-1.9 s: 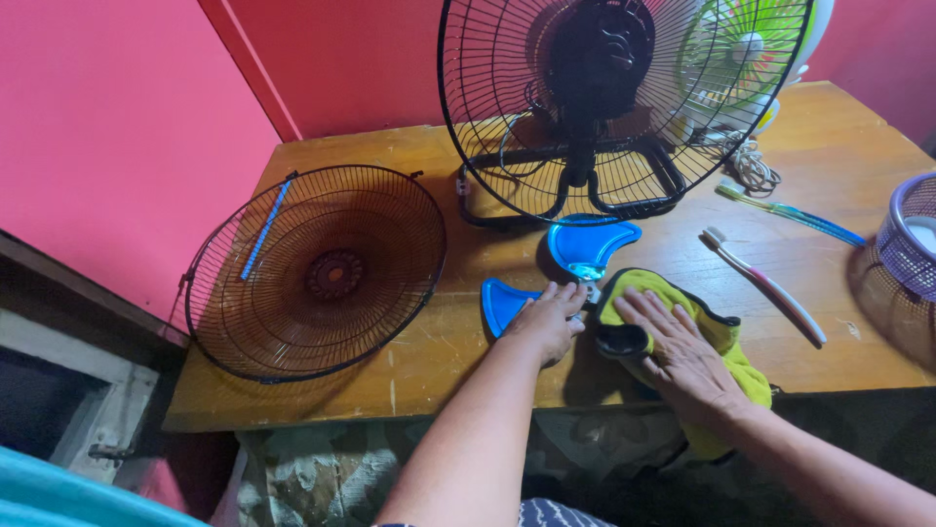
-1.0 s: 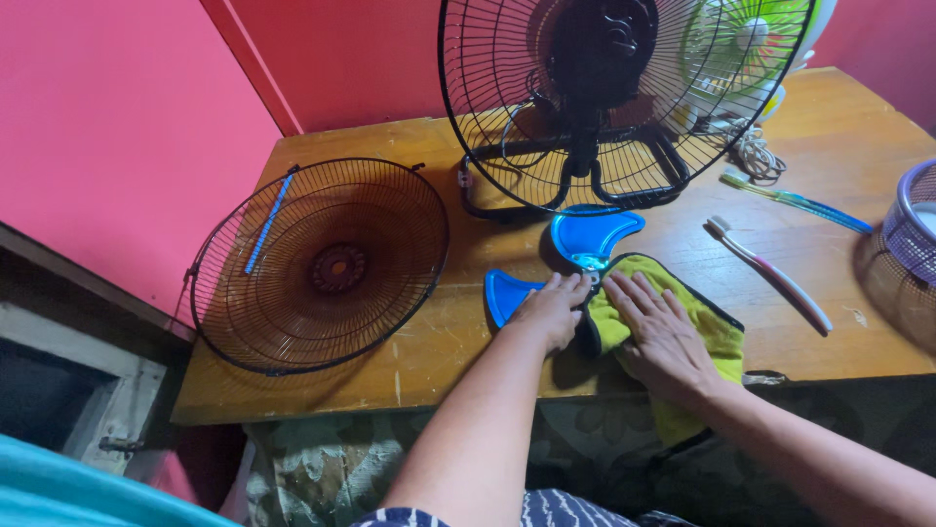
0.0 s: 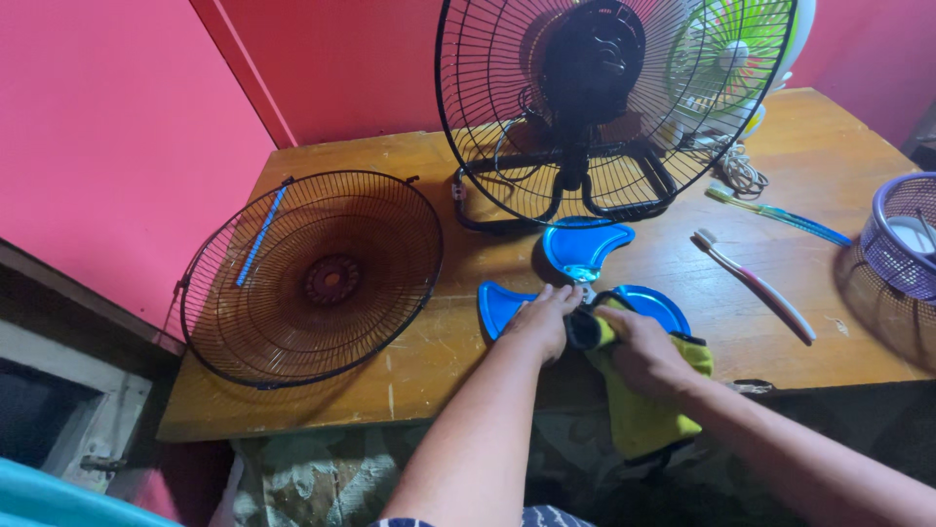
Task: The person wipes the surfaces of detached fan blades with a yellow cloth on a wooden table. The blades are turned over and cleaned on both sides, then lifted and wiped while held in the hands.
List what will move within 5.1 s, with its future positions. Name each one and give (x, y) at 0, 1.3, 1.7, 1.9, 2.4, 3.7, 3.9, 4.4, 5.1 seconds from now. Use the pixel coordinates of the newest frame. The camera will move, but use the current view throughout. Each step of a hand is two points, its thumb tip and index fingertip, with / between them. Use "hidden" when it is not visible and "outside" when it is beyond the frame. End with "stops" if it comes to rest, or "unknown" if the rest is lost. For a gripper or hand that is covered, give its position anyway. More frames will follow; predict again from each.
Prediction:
yellow cloth with black trim: (643, 381) (662, 365) (651, 339) (637, 339) (630, 335) (638, 343) (637, 343) (629, 338) (691, 415)
left hand: (545, 349)/(582, 289) (580, 326)/(581, 288) (562, 340)/(572, 287) (572, 331)/(560, 323) (573, 330)/(544, 291) (560, 325)/(547, 281) (571, 325)/(547, 282) (556, 333)/(549, 285) (580, 330)/(550, 283)
right hand: (613, 344)/(593, 306) (654, 324)/(647, 291) (630, 290)/(626, 273) (595, 310)/(583, 270) (590, 299)/(586, 267) (622, 324)/(574, 300) (611, 322)/(582, 305) (606, 310)/(593, 271) (705, 410)/(676, 378)

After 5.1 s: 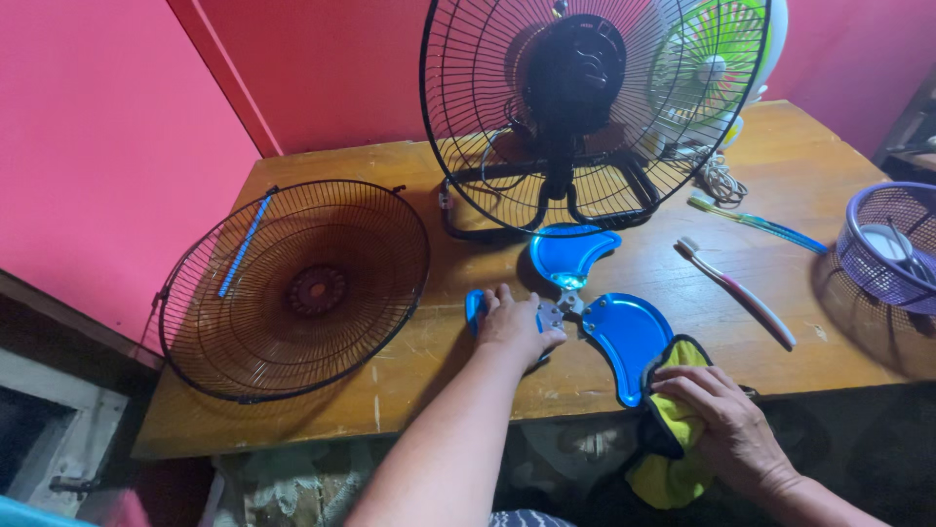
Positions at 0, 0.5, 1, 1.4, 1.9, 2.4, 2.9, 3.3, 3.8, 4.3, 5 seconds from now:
blue three-blade fan propeller: (570, 305) (574, 303) (588, 320) (588, 315) (598, 319) (593, 304) (583, 301) stops
yellow cloth with black trim: (676, 425) (685, 445) (693, 437) (700, 394) (677, 410) (698, 385) (702, 367) (698, 355) (663, 352) (685, 364) (733, 411)
left hand: (566, 339)/(536, 292) (574, 340)/(548, 310) (607, 356)/(563, 328) (618, 345)/(556, 311) (587, 308)/(571, 306) (574, 321)/(578, 292) (561, 321)/(570, 304) (557, 320)/(573, 302) (556, 319)/(559, 309) (564, 300)/(553, 300) (560, 317)/(567, 301)
right hand: (689, 420)/(661, 387) (661, 390)/(679, 366) (666, 388)/(686, 361) (665, 337)/(688, 321) (634, 357)/(644, 349) (653, 334)/(658, 330) (649, 320)/(651, 306) (644, 291)/(654, 259) (630, 379)/(585, 326) (651, 377)/(616, 330) (722, 355)/(719, 351)

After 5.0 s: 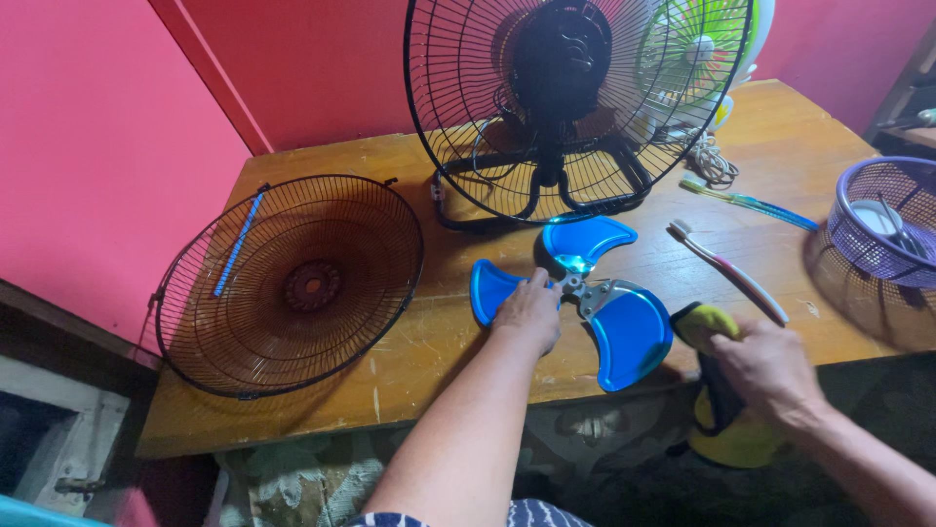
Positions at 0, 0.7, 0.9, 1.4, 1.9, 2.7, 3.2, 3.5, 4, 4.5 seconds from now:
blue three-blade fan propeller: (573, 285) (570, 287) (570, 285) (566, 287) (568, 287) (553, 284) (549, 283) (550, 282) (561, 282) (565, 284)
yellow cloth with black trim: (724, 392) (699, 348) (697, 343) (691, 321) (682, 336) (633, 325) (623, 328) (622, 327) (636, 309) (666, 334)
left hand: (552, 307)/(559, 291) (549, 309)/(554, 292) (547, 309)/(553, 294) (548, 305)/(553, 292) (550, 311)/(555, 296) (524, 300)/(529, 289) (532, 315)/(527, 294) (534, 318)/(529, 300) (543, 320)/(533, 298) (547, 324)/(533, 293)
right hand: (712, 338)/(709, 335) (587, 322)/(642, 287) (588, 322)/(642, 287) (644, 249)/(650, 236) (606, 309)/(601, 283) (564, 283)/(551, 271) (558, 288)/(561, 271) (556, 285)/(561, 272) (618, 232)/(628, 237) (626, 285)/(636, 275)

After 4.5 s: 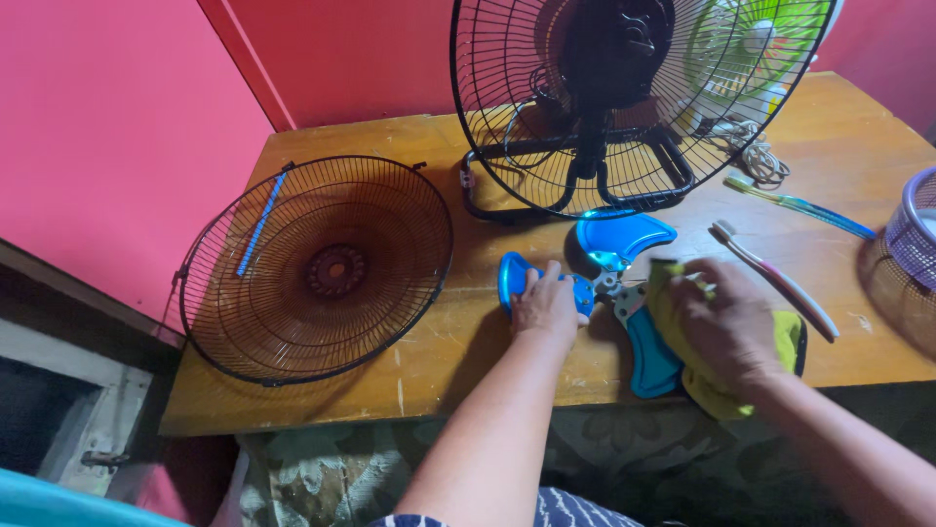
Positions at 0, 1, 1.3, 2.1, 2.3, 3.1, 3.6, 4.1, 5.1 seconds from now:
yellow cloth with black trim: (720, 344) (723, 395) (727, 379) (731, 380) (727, 383) (731, 403) (735, 395) (753, 426) (698, 458)
right hand: (679, 289)/(689, 278) (686, 330)/(688, 324) (689, 296)/(685, 290) (685, 298)/(684, 297) (664, 320)/(665, 315) (643, 363)/(638, 348) (637, 333)/(632, 303) (667, 404)/(649, 384) (687, 423)/(662, 384)

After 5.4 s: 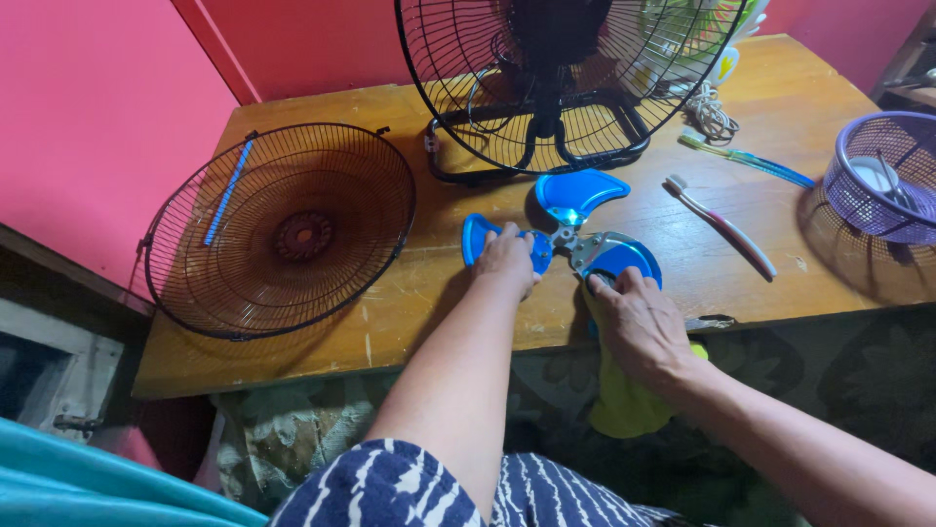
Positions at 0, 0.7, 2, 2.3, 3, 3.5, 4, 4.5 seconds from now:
yellow cloth with black trim: (632, 373) (619, 370) (614, 367) (611, 368) (616, 365) (613, 371) (611, 384) (603, 388)
right hand: (600, 304)/(591, 279) (593, 287)/(582, 269) (601, 296)/(579, 272) (611, 305)/(585, 278) (589, 281)/(584, 273) (592, 293)/(594, 294) (618, 324)/(596, 298) (625, 353)/(602, 310)

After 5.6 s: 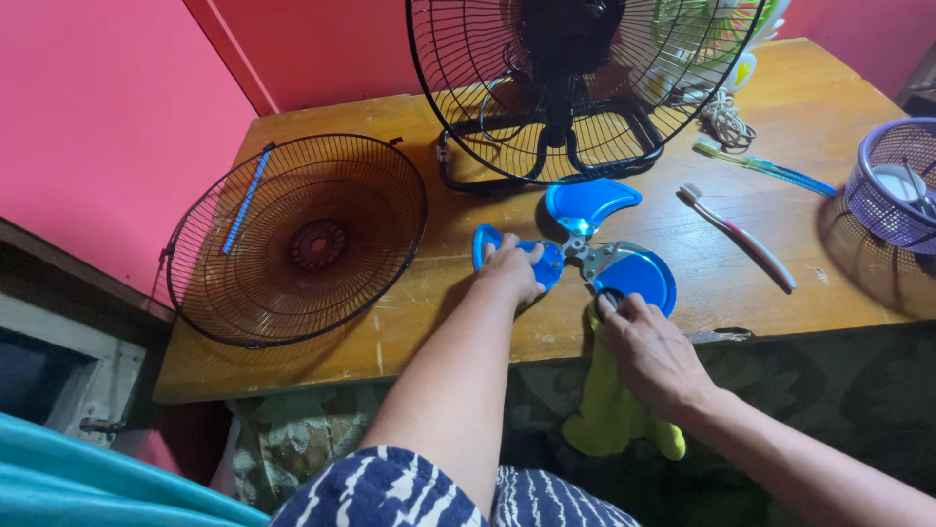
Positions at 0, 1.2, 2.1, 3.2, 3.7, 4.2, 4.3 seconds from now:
blue three-blade fan propeller: (575, 247) (578, 248) (575, 246) (562, 241) (551, 243) stops
yellow cloth with black trim: (617, 392) (644, 368) (646, 367) (611, 350) (592, 350) (563, 335) (565, 344)
left hand: (540, 293)/(543, 247) (541, 293)/(545, 245) (540, 293)/(541, 245) (534, 290)/(514, 244) (523, 290)/(506, 247) (507, 287)/(492, 227) (511, 290)/(492, 228)
right hand: (615, 341)/(600, 300) (622, 286)/(622, 245) (633, 294)/(632, 262) (588, 277)/(585, 241) (583, 294)/(565, 253) (515, 275)/(498, 248) (524, 285)/(503, 261)

